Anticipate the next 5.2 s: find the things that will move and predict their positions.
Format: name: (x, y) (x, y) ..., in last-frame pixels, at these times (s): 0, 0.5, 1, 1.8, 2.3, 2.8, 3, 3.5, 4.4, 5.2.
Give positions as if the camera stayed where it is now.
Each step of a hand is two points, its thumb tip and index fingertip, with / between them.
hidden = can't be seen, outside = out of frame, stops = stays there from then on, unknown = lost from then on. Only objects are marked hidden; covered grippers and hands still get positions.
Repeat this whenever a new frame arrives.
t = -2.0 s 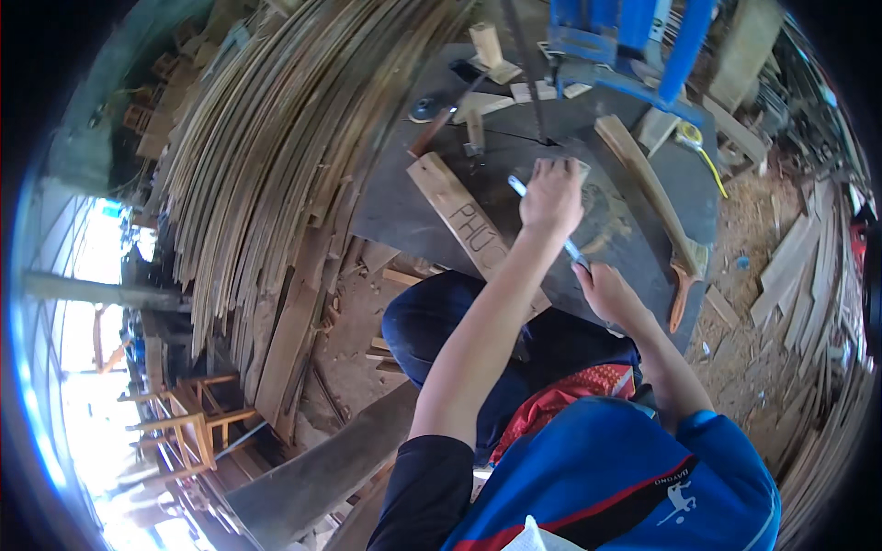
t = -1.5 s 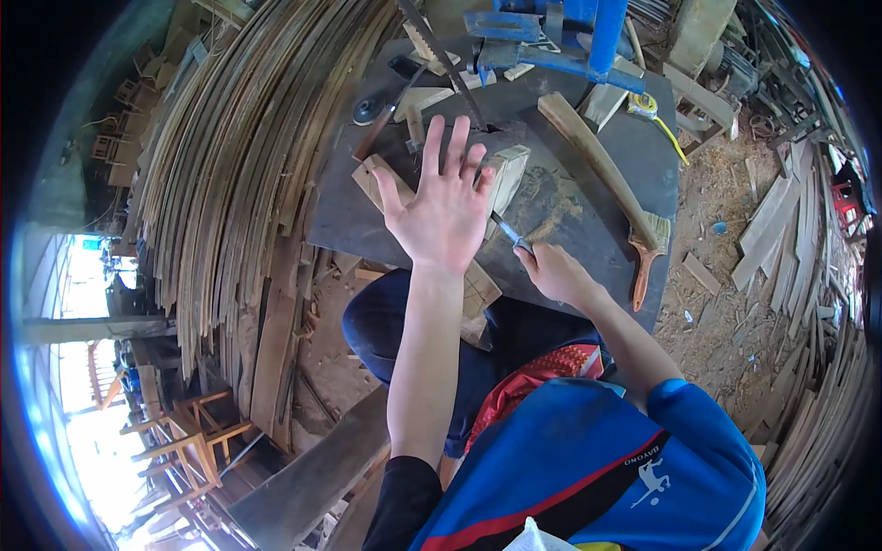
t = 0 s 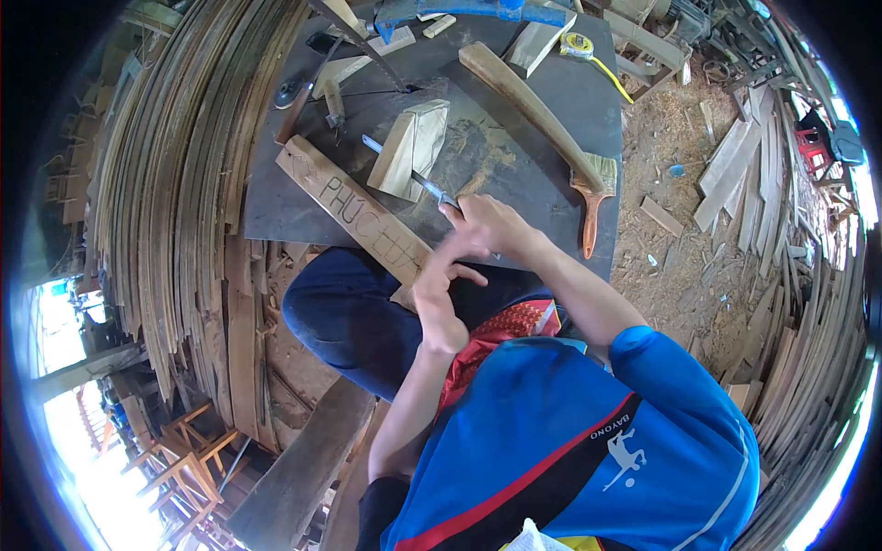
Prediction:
small hand saw with thin metal blade: (423, 182) (426, 179) (426, 178) (425, 175) (427, 176) (426, 176) (431, 182) (435, 175) stops
left hand: (441, 290)/(463, 225) (354, 267)/(409, 213) (332, 281)/(378, 229) (269, 285)/(349, 231) (394, 318)/(453, 305) (493, 361)/(507, 329) (505, 368)/(521, 337) (488, 330)/(522, 319) (261, 281)/(295, 225) (248, 280)/(271, 220)
right hand: (444, 210)/(466, 222) (448, 206)/(471, 220) (448, 206)/(471, 221) (448, 204)/(479, 220) (449, 205)/(478, 223) (449, 204)/(483, 221) (453, 212)/(480, 224) (457, 204)/(486, 218) stops

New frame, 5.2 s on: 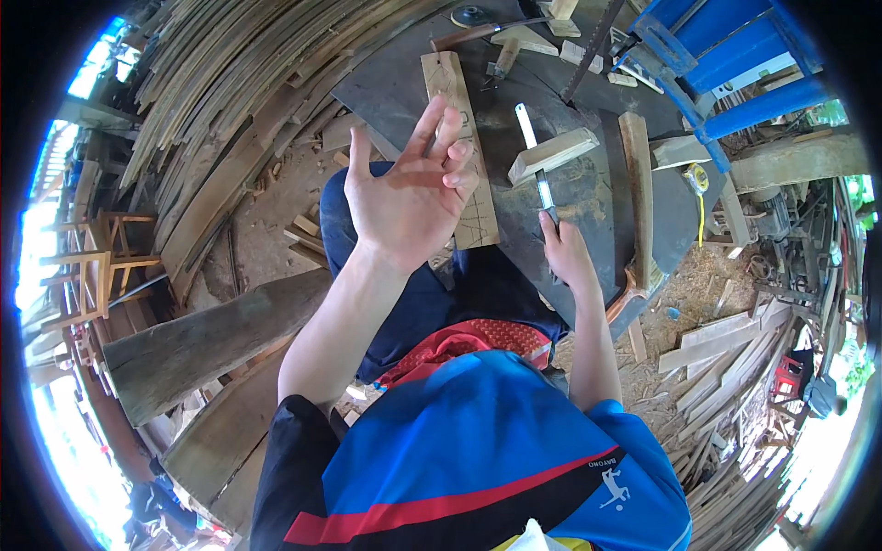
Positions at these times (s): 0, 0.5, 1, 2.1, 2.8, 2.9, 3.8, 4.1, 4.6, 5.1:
small hand saw with thin metal blade: (540, 179) (534, 182) (539, 187) (528, 183) (540, 198) (533, 184) (547, 162) (540, 144) (534, 166) (546, 184)
angular wood block with pencil outlines: (553, 156) (553, 156) (574, 151) (565, 159) (567, 171) (568, 167) (575, 139) (565, 130) (569, 135) (578, 131)
left hand: (358, 124)/(444, 98) (539, 152)/(537, 131) (568, 151)/(560, 128) (558, 154)/(551, 130) (563, 147)/(559, 112) (546, 152)/(548, 123) (569, 145)/(568, 119) (571, 107)/(550, 95) (570, 127)/(552, 108) (578, 134)/(561, 114)
right hand: (542, 214)/(549, 240) (538, 212)/(541, 239) (539, 211)/(549, 223) (524, 215)/(529, 224) (540, 252)/(543, 262) (525, 217)/(528, 227) (549, 191)/(550, 205) (540, 197)/(543, 211) (533, 202)/(537, 211) (550, 230)/(554, 236)

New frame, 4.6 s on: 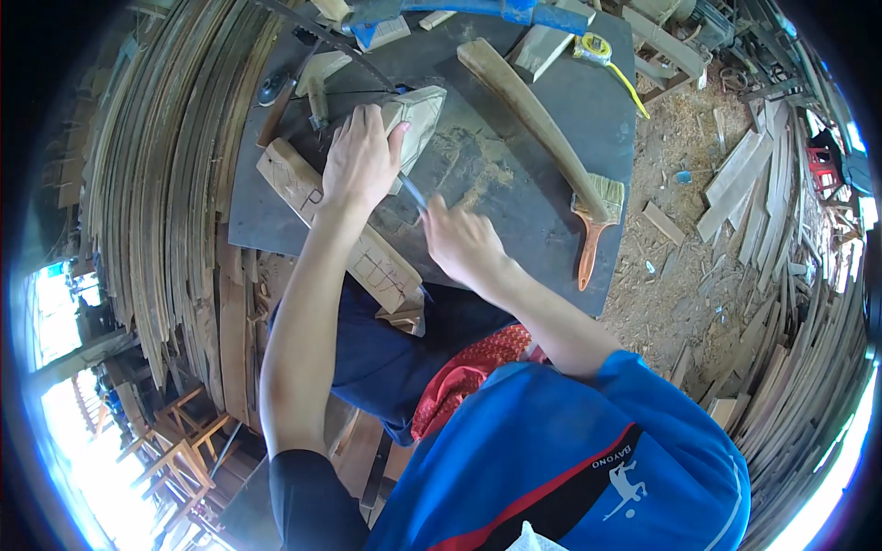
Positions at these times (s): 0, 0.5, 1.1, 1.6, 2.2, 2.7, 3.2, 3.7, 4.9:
small hand saw with thin metal blade: (407, 185) (434, 188) (447, 178) (454, 178) (419, 162) (425, 172) (430, 179) stops
angular wood block with pencil outlines: (411, 132) (418, 118) (425, 105) (426, 101) (411, 103) (411, 102) (415, 106) stops
left hand: (404, 124)/(376, 122) (420, 121)/(392, 117) (435, 121)/(411, 112) (431, 114)/(405, 100) (409, 106)/(387, 100) (412, 109)/(387, 100) (412, 113)/(388, 103) (414, 112)/(391, 102) (420, 117)/(396, 113)
right hand: (429, 219)/(442, 221) (466, 231)/(478, 230) (467, 210)/(485, 208) (472, 215)/(490, 216) (424, 176)/(441, 175) (437, 195)/(453, 193) (458, 217)/(476, 218) (468, 219)/(482, 216) (463, 225)/(478, 224)

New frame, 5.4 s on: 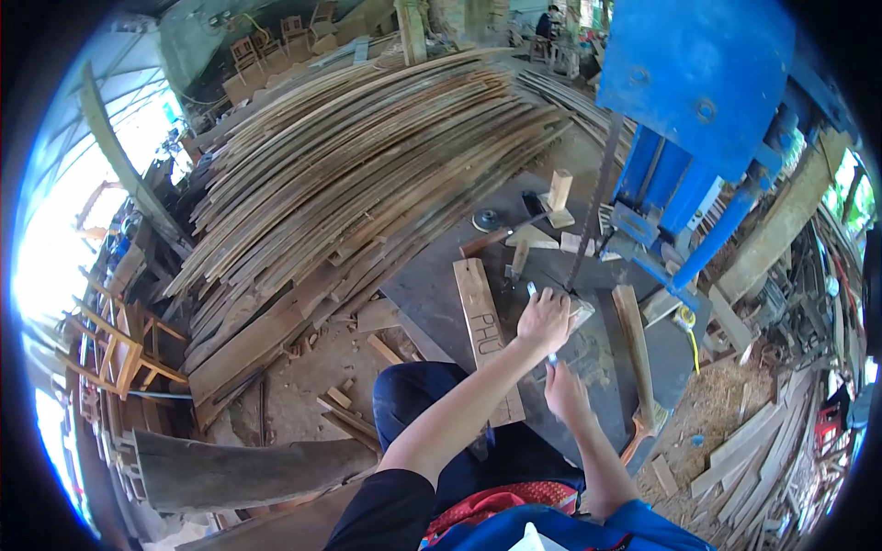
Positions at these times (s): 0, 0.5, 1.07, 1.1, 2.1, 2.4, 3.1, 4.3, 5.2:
small hand saw with thin metal blade: (551, 355) (545, 359) (540, 351) (542, 357) (544, 356) (545, 355) (565, 399) (568, 410) (602, 424)
angular wood block with pencil outlines: (575, 315) (567, 319) (559, 323) (562, 323) (561, 324) (566, 330) (565, 340) (545, 337) (545, 315)
left hand: (575, 319)/(562, 307) (565, 317)/(552, 305) (568, 314)/(551, 301) (565, 314)/(548, 301) (561, 317)/(548, 301) (569, 320)/(555, 303) (561, 323)/(543, 312) (533, 318)/(518, 320) (532, 308)/(517, 306)
right hand: (549, 367)/(555, 373) (541, 376)/(548, 380) (545, 403)/(551, 403) (545, 415)/(551, 415) (546, 405)/(550, 406) (545, 388)/(549, 393) (573, 451)/(583, 455) (585, 463)/(593, 457) (610, 469)/(618, 472)

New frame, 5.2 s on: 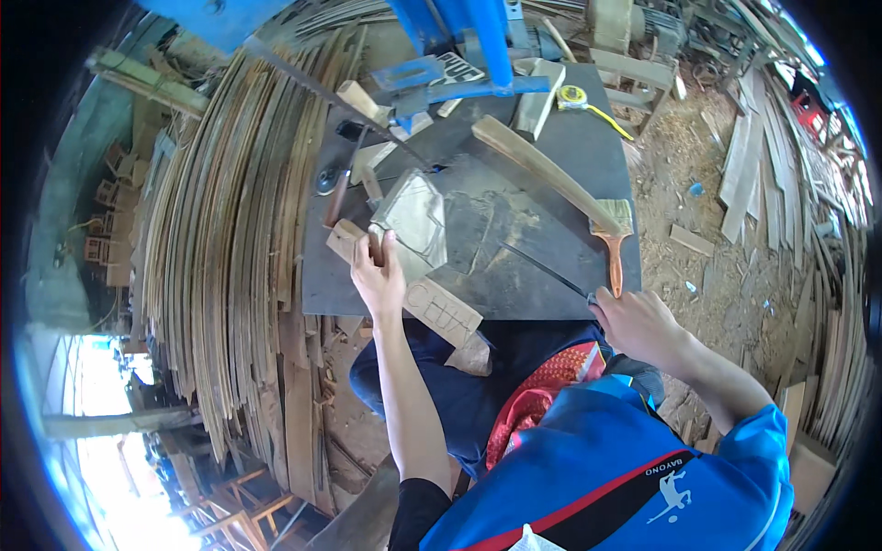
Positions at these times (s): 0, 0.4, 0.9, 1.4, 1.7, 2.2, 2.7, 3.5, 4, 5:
small hand saw with thin metal blade: (551, 273) (514, 246) (523, 245) (491, 243) (478, 244) (481, 249) (483, 248) (491, 255) (501, 273) (448, 265)
angular wood block with pencil outlines: (411, 225) (453, 254) (497, 267) (461, 248) (453, 245) (454, 242) (454, 240) (471, 223) (482, 215) (445, 233)
left hand: (390, 232)/(381, 241) (442, 270)/(423, 259) (494, 276)/(477, 260) (455, 251)/(436, 243) (443, 251)/(423, 247) (444, 248)/(426, 245) (444, 247)/(425, 244) (460, 236)/(440, 235) (468, 234)/(452, 231) (435, 222)/(410, 219)
right hand: (595, 311)/(609, 306) (569, 298)/(584, 294) (565, 298)/(580, 297) (538, 292)/(555, 291) (529, 292)/(545, 290) (532, 297)/(547, 296) (535, 296)/(552, 296) (524, 280)/(540, 276) (519, 288)/(533, 283) (461, 281)/(473, 281)

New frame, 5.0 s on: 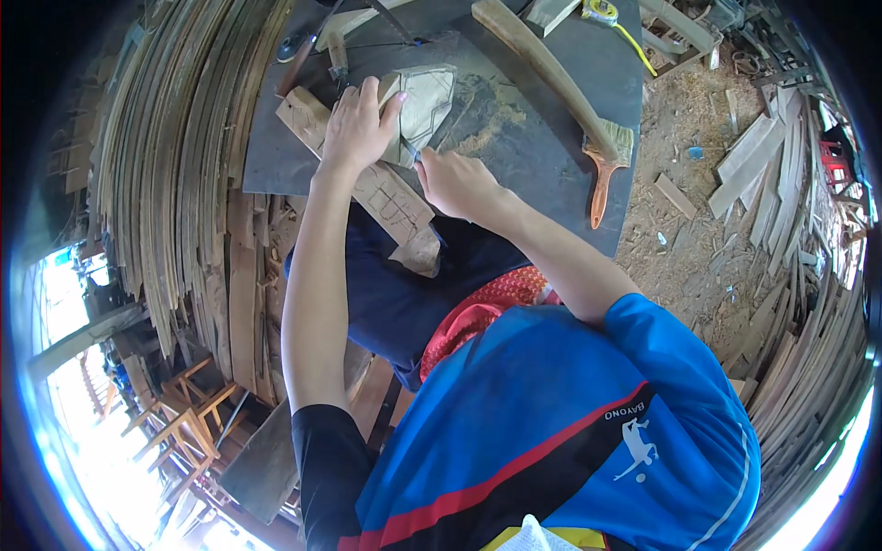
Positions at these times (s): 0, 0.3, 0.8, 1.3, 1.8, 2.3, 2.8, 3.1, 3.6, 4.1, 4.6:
small hand saw with thin metal blade: (409, 147) (415, 147) (414, 136) (415, 133) (427, 151) (428, 154) (430, 151) (438, 156) (446, 151) (452, 149) (459, 151)
angular wood block with pencil outlines: (415, 113) (410, 108) (422, 115) (422, 115) (418, 105) (430, 94) (433, 83) (438, 80) (446, 70) hidden hidden
left hand: (403, 98)/(375, 91) (406, 94)/(378, 69) (384, 548)/(434, 540) (336, 450)/(453, 421) (412, 111)/(383, 97) (442, 96)/(424, 57) (429, 97)/(432, 71) (424, 91)/(425, 70) (442, 87)/(440, 69) (474, 101)/(448, 68) (482, 102)/(442, 68)
right hand: (421, 167)/(435, 170) (430, 165)/(443, 166) (441, 161)/(457, 163) (446, 163)/(460, 161) (437, 165)/(453, 163) (438, 167)/(453, 167) (441, 168)/(456, 166) (465, 184)/(481, 185) (471, 181)/(486, 185) (478, 180)/(494, 183) (492, 188)/(505, 188)

